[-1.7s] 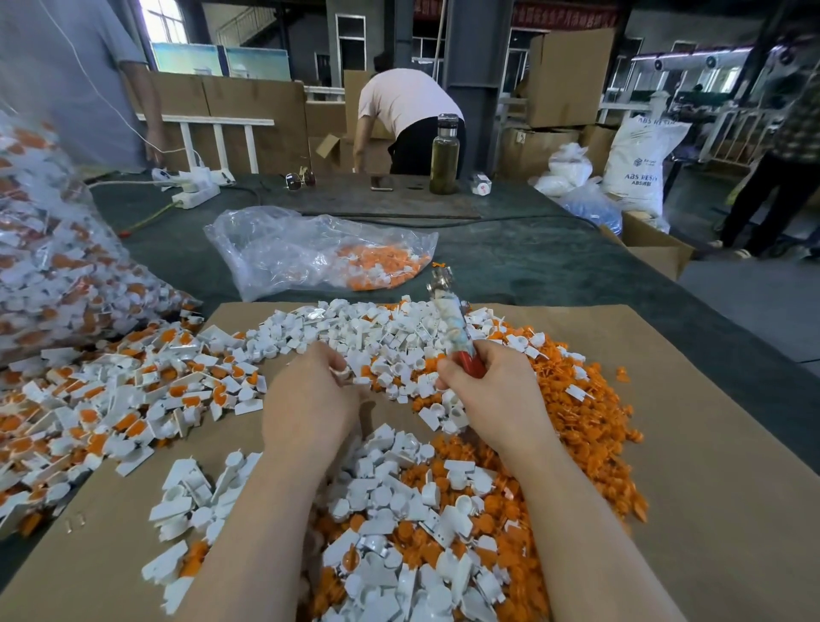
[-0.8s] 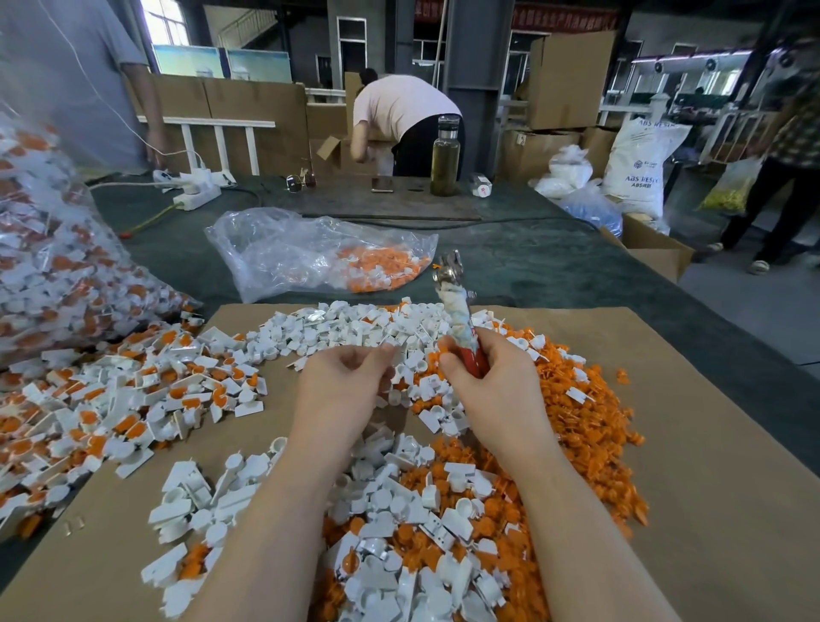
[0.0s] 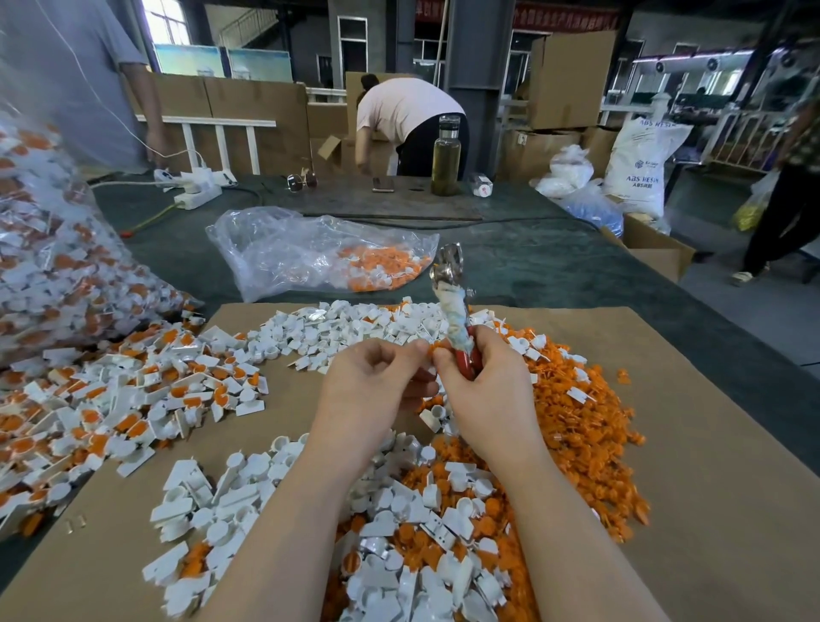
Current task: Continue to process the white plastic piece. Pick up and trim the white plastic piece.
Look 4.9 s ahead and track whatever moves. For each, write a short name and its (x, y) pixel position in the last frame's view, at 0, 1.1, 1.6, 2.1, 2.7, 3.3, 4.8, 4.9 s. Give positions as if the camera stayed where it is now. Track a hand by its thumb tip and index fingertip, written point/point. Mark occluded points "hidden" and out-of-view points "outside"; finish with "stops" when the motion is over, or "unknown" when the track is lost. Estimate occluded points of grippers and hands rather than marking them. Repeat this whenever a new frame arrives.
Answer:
red-handled pliers wrapped in tape: (454, 308) (446, 312) (442, 315) (445, 316) (453, 306) (435, 344) (459, 323) (470, 322)
white plastic piece: (419, 345) (422, 352) (413, 348) (397, 339) (415, 343) (377, 330) hidden hidden
small orange plastic cap: (439, 346) (433, 350) (424, 349) (411, 340) (425, 345) (389, 330) hidden hidden
left hand: (423, 341)/(422, 363) (431, 357)/(428, 360) (419, 345)/(412, 354) (403, 341)/(400, 347) (418, 340)/(413, 350) (382, 332)/(382, 337) (206, 352)/(212, 337) (192, 354)/(198, 336)
right hand: (435, 345)/(443, 347) (431, 350)/(443, 350) (432, 354)/(439, 370) (428, 358)/(425, 359) (428, 342)/(444, 365) (419, 395)/(420, 386) (456, 364)/(460, 370) (464, 357)/(471, 370)

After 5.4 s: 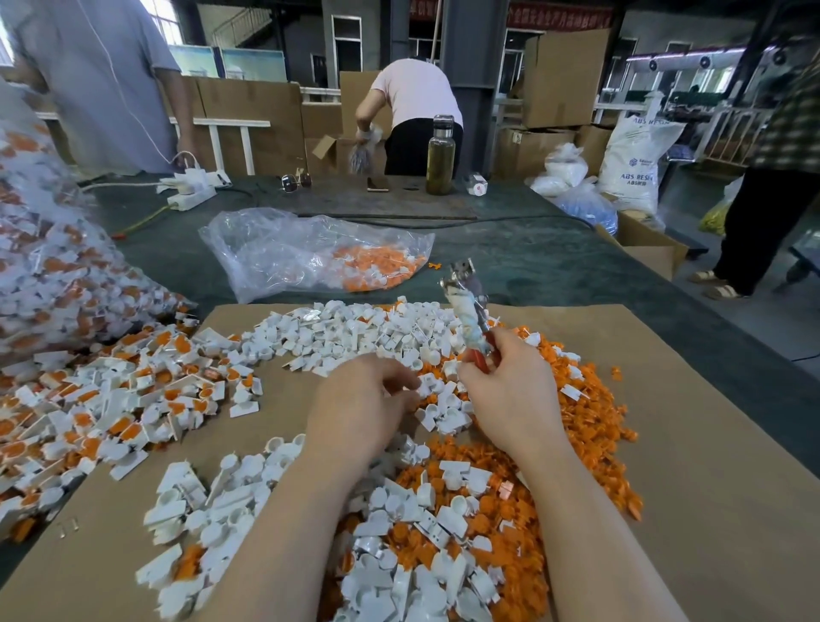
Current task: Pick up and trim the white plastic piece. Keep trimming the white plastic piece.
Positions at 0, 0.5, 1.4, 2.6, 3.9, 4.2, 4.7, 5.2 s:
red-handled pliers wrapped in tape: (469, 315) (454, 321) (450, 319) (450, 311) (447, 309) (433, 316) (432, 333) (418, 358)
white plastic piece: hidden hidden (369, 399) (396, 348) (420, 345) (410, 343) (380, 327) (365, 321)
small orange plastic cap: hidden hidden (444, 357) (431, 346) (430, 343) (422, 346) (393, 328) (376, 322)
left hand: (417, 386)/(422, 381) (418, 401)/(417, 387) (378, 399)/(364, 384) (407, 342)/(405, 345) (427, 348)/(423, 348) (422, 339)/(414, 348) (387, 328)/(383, 331) (371, 326)/(370, 330)
right hand: (463, 354)/(468, 364) (449, 356)/(458, 373) (439, 355)/(445, 359) (427, 343)/(439, 342) (428, 349)/(441, 342) (426, 359)/(429, 340) (426, 391)/(431, 383) (414, 417)/(410, 398)

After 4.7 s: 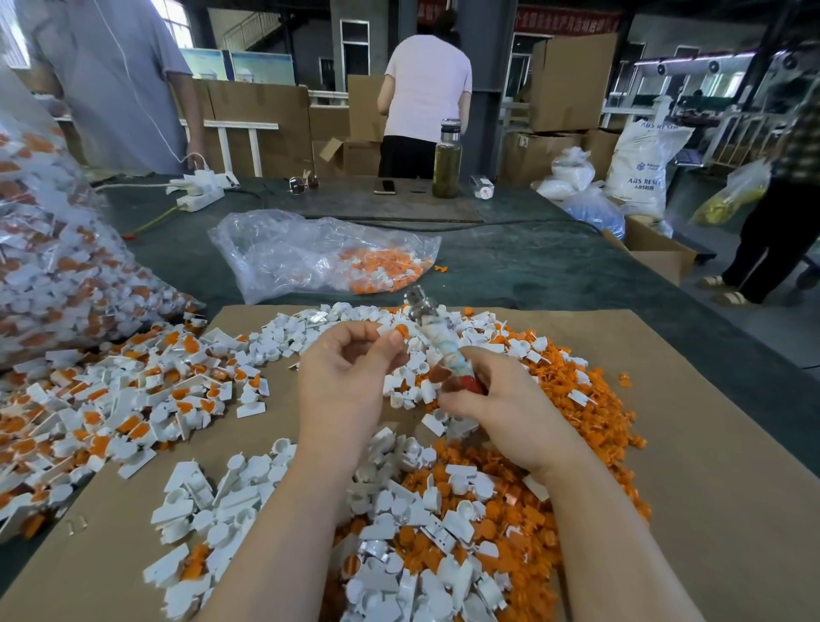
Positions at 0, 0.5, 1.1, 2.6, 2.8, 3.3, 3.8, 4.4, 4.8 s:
red-handled pliers wrapped in tape: (439, 336) (425, 361) (414, 362) (462, 329) (462, 330) (441, 332) (452, 325) stops
white plastic piece: (388, 330) (373, 323) (359, 327) hidden hidden hidden hidden hidden hidden
small orange plastic cap: (401, 331) (384, 324) (370, 324) hidden hidden hidden hidden hidden hidden
white plastic piece: hidden hidden hidden hidden hidden hidden (398, 397) (373, 333) (384, 345)
small orange plastic cap: hidden hidden hidden hidden hidden (419, 373) (440, 363) (439, 359) (431, 357)
left hand: (395, 331)/(390, 333) (378, 328)/(378, 332) (364, 330)/(364, 331) (384, 404)/(379, 391) (382, 401)/(382, 393) (407, 372)/(423, 363) (408, 398)/(399, 373) (380, 330)/(376, 335) (395, 345)/(391, 353)
right hand: (433, 395)/(438, 387) (421, 420)/(416, 402) (419, 408)/(417, 404) (457, 360)/(467, 370) (456, 361)/(467, 375) (427, 364)/(435, 376) (434, 356)/(444, 364) (436, 352)/(443, 359) (431, 352)/(440, 354)

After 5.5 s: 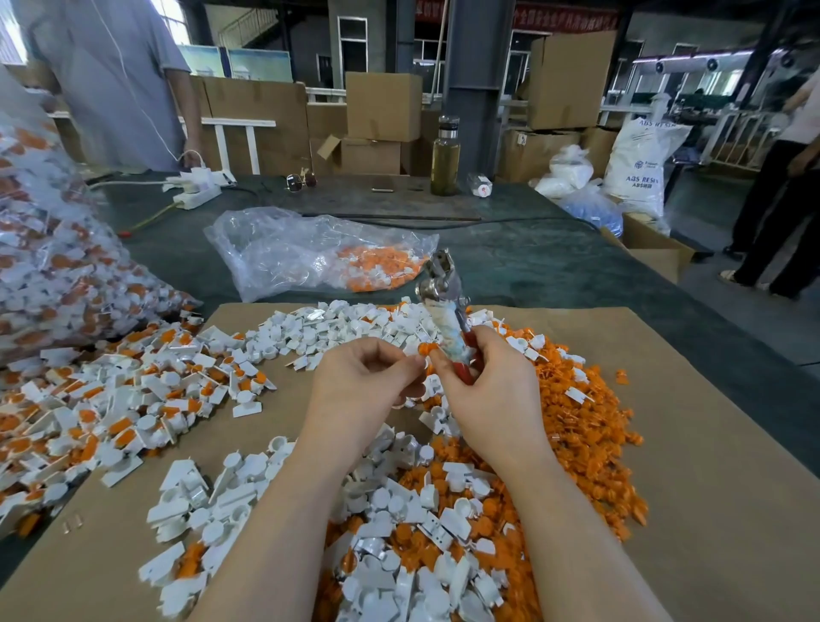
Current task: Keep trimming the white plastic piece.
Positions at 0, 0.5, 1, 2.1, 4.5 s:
left hand: (421, 355)/(415, 369) (419, 352)/(418, 372) (420, 351)/(414, 371) (417, 352)/(407, 375) (175, 346)/(187, 336)
right hand: (430, 352)/(448, 346) (429, 355)/(441, 347) (430, 362)/(430, 346) (423, 358)/(431, 357) (445, 372)/(444, 377)

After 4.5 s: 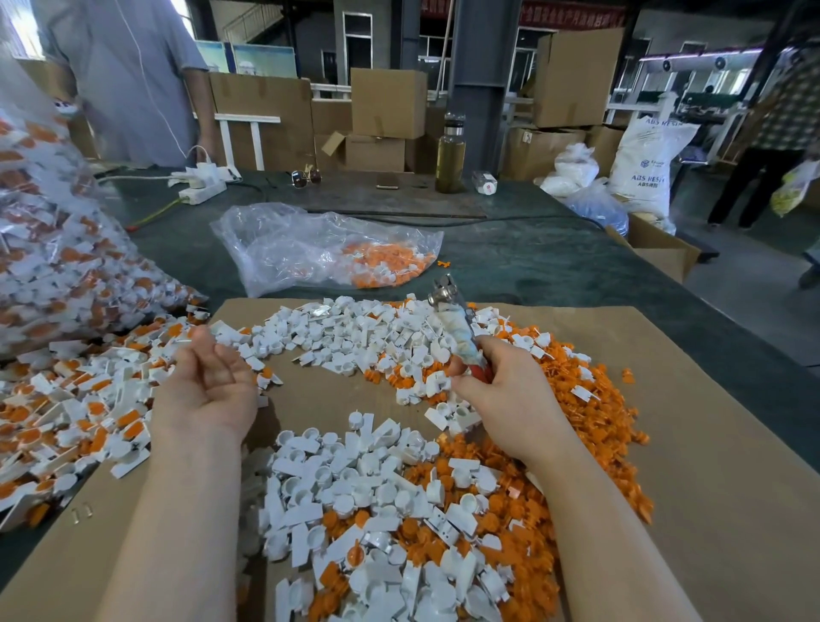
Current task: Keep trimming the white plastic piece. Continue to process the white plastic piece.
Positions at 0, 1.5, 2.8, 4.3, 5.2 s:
red-handled pliers wrapped in tape: (457, 330) (439, 333) (452, 319) (461, 311) (465, 310)
white plastic piece: hidden hidden (401, 349) (413, 347) (432, 341)
small orange plastic cap: hidden (429, 370) (436, 355) (438, 344) (443, 340)
left hand: (184, 339)/(195, 330) (424, 376)/(440, 361) (415, 362)/(408, 346) (427, 352)/(413, 346) (441, 348)/(433, 345)
right hand: (452, 369)/(450, 373) (430, 365)/(438, 364) (436, 352)/(443, 350) (436, 345)/(448, 340) (440, 346)/(455, 344)

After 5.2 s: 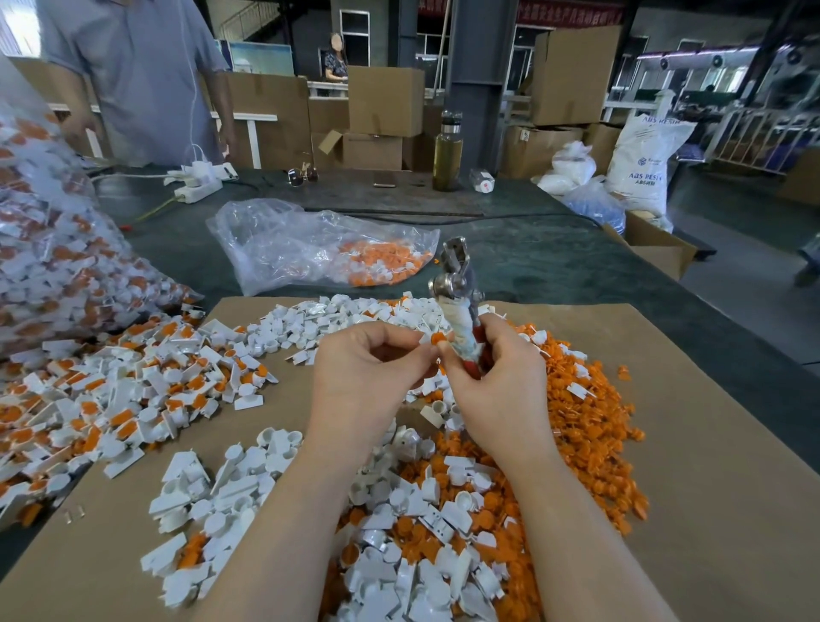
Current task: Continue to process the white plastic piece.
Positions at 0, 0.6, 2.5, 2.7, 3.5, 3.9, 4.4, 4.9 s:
red-handled pliers wrapped in tape: (460, 309) (447, 311) (452, 332) (454, 331) (414, 404) (413, 406) (437, 353) (460, 317)
white plastic piece: (427, 340) (410, 336) hidden hidden hidden hidden hidden hidden
small orange plastic cap: (438, 339) (421, 336) hidden hidden hidden hidden hidden hidden
white plastic piece: hidden hidden hidden hidden hidden hidden (358, 338) (393, 347)
left hand: (436, 347)/(428, 344) (420, 334)/(411, 338) unknown
right hand: (435, 345)/(450, 343) (433, 354)/(437, 345) (451, 373)/(454, 376) (451, 367)/(456, 373) (422, 435)/(439, 429) (428, 430)/(449, 436) (429, 384)/(456, 393) (441, 348)/(446, 357)

